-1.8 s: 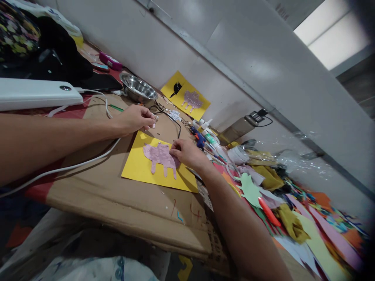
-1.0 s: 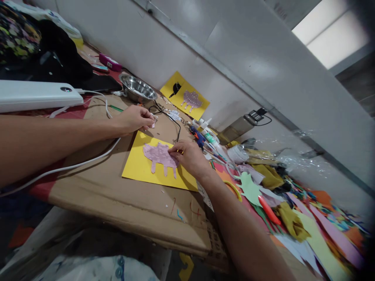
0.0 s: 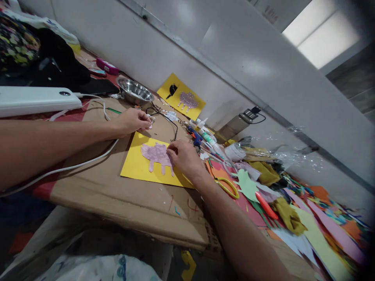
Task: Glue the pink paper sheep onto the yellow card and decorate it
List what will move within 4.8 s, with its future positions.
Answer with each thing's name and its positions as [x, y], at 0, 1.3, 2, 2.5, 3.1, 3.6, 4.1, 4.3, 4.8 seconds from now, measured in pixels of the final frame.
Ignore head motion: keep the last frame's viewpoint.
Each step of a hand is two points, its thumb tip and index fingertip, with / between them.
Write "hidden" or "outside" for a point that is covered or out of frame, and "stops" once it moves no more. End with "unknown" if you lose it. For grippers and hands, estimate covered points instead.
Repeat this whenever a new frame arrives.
stainless steel bowl: [135, 91] [135, 91] [135, 91] [135, 91] [135, 91] [135, 91] [136, 91] [137, 90] [150, 97]
left hand: [153, 126]/[151, 127] [154, 126]/[150, 127] [169, 131]/[168, 132] [175, 143]/[176, 143] [171, 141]/[177, 141] [150, 106]/[148, 109] [136, 82]/[136, 85] [134, 84]/[132, 87] [135, 103]/[137, 99]
right hand: [169, 150]/[167, 151] [173, 155]/[166, 155] [180, 142]/[178, 135] [178, 142]/[175, 146] [190, 142]/[186, 148] [145, 212]/[167, 206] [130, 226]/[128, 214] [133, 218]/[135, 214] [147, 193]/[140, 193]

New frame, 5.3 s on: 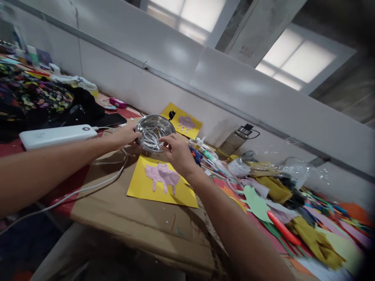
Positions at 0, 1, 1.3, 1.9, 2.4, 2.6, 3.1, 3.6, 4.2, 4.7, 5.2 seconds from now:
stainless steel bowl: [155, 133] [147, 134] stops
long white tape strip: hidden [166, 139] [170, 141] [171, 142] [172, 145] [172, 148] [165, 163] [161, 164] [166, 159] [164, 165] [168, 161]
left hand: [143, 137]/[145, 136] [140, 134]/[135, 137] [140, 133]/[134, 138] [136, 134]/[135, 136] unknown
right hand: [161, 148]/[157, 145] [169, 133]/[170, 135] [170, 138]/[171, 138] [171, 139]/[172, 140] [171, 141]/[172, 142] [170, 143]/[173, 145] [159, 156]/[162, 151] [160, 159]/[166, 157] [169, 165]/[170, 163] [167, 166]/[169, 164] [172, 163]/[175, 160]

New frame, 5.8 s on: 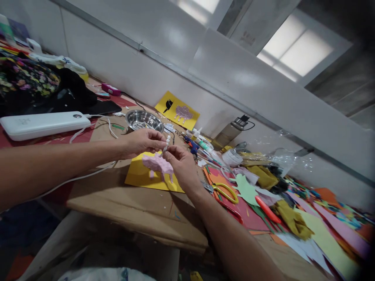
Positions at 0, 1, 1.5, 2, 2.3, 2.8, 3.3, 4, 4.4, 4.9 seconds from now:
long white tape strip: [166, 146] [169, 165] [169, 167] [170, 167] [170, 167] [161, 172] [159, 222] stops
small white tape piece: hidden hidden hidden hidden hidden [159, 136] [161, 142] [170, 159] stops
left hand: [168, 146]/[164, 145] [166, 150]/[167, 152] [163, 152]/[166, 153] [166, 148]/[167, 150] [163, 143]/[163, 143] [159, 137]/[157, 135] [165, 146]/[164, 143] [168, 160]/[169, 159] [165, 160]/[168, 160] [168, 158]/[169, 156]
right hand: [163, 152]/[163, 153] [165, 153]/[165, 155] [165, 155]/[163, 156] [167, 154]/[167, 156] [167, 154]/[168, 157] [163, 175]/[159, 178] [164, 175]/[162, 179] [170, 158]/[170, 158] stops

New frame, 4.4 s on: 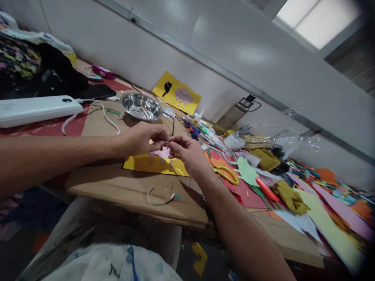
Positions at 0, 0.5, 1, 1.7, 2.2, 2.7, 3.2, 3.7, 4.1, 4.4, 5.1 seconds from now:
red and yellow handled scissors: [221, 175] [221, 175] [221, 175] [214, 175] [231, 173] [204, 155] [186, 149] [182, 147] [182, 150] [200, 159] [221, 176]
small white tape piece: [168, 143] [168, 141] [168, 141] [165, 129] [163, 124] [168, 126] [168, 130] [165, 133] [162, 135] [163, 138] [163, 131]
left hand: [164, 144]/[166, 144] [166, 142]/[167, 139] [168, 140]/[167, 143] [164, 132]/[162, 132] [162, 129]/[161, 127] [168, 130]/[166, 129] [169, 135]/[168, 134] [168, 137]/[165, 138] [165, 140]/[165, 140] [164, 143]/[162, 143] [163, 134]/[162, 133]
right hand: [167, 143]/[168, 142] [166, 143]/[169, 143] [169, 144]/[168, 144] [225, 181]/[218, 171] [233, 183]/[226, 164] [202, 165]/[195, 143] [179, 159]/[180, 141] [175, 157]/[176, 140] [176, 160]/[179, 143] [195, 167]/[196, 152] [211, 158]/[206, 156]

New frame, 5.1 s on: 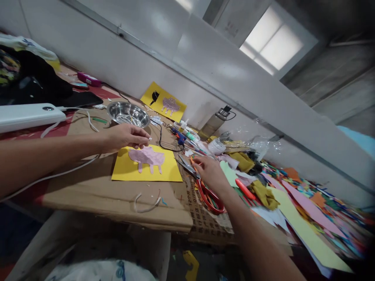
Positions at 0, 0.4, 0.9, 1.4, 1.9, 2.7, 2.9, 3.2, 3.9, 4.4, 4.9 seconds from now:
small white tape piece: [150, 139] [148, 137] [149, 138] [149, 141] [149, 141] [149, 141] [148, 142] [149, 143] [151, 150] stops
left hand: [150, 142]/[149, 141] [148, 138]/[148, 138] [149, 141]/[148, 140] [149, 144]/[149, 144] [149, 145]/[149, 144] [148, 143]/[149, 142] [149, 145]/[149, 145] [149, 146]/[149, 145] [152, 156]/[151, 154] [153, 152]/[152, 150] [154, 151]/[150, 151]
right hand: [195, 164]/[191, 162] [191, 166]/[188, 168] [189, 167]/[189, 167] [163, 174]/[164, 174] [163, 173]/[163, 175] [163, 173]/[161, 178] [162, 174]/[159, 180] [169, 173]/[163, 170] [153, 153]/[151, 153] [155, 153]/[157, 155] [152, 153]/[155, 151]

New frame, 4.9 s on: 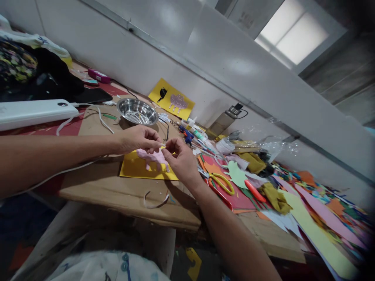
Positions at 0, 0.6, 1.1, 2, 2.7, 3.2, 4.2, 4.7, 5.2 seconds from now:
red and yellow handled scissors: [213, 180] [208, 179] [218, 184] [176, 153] [173, 151] [172, 152] [201, 163] [206, 177] [206, 177]
small white tape piece: [163, 146] [158, 131] [158, 128] [162, 129] [162, 130] [161, 131] [163, 139] [161, 138] [158, 134]
left hand: [163, 148]/[159, 148] [159, 133]/[154, 136] [157, 130]/[152, 133] [163, 132]/[159, 131] [163, 133]/[159, 134] [162, 132]/[159, 135] [164, 139]/[159, 139] [163, 140]/[157, 141] [159, 138]/[155, 138]
right hand: [161, 150]/[164, 148] [211, 183]/[210, 174] [216, 190]/[214, 175] [171, 161]/[168, 143] [167, 159]/[165, 142] [167, 159]/[164, 143] [195, 169]/[194, 156] [213, 176]/[207, 166] [195, 163]/[190, 164]

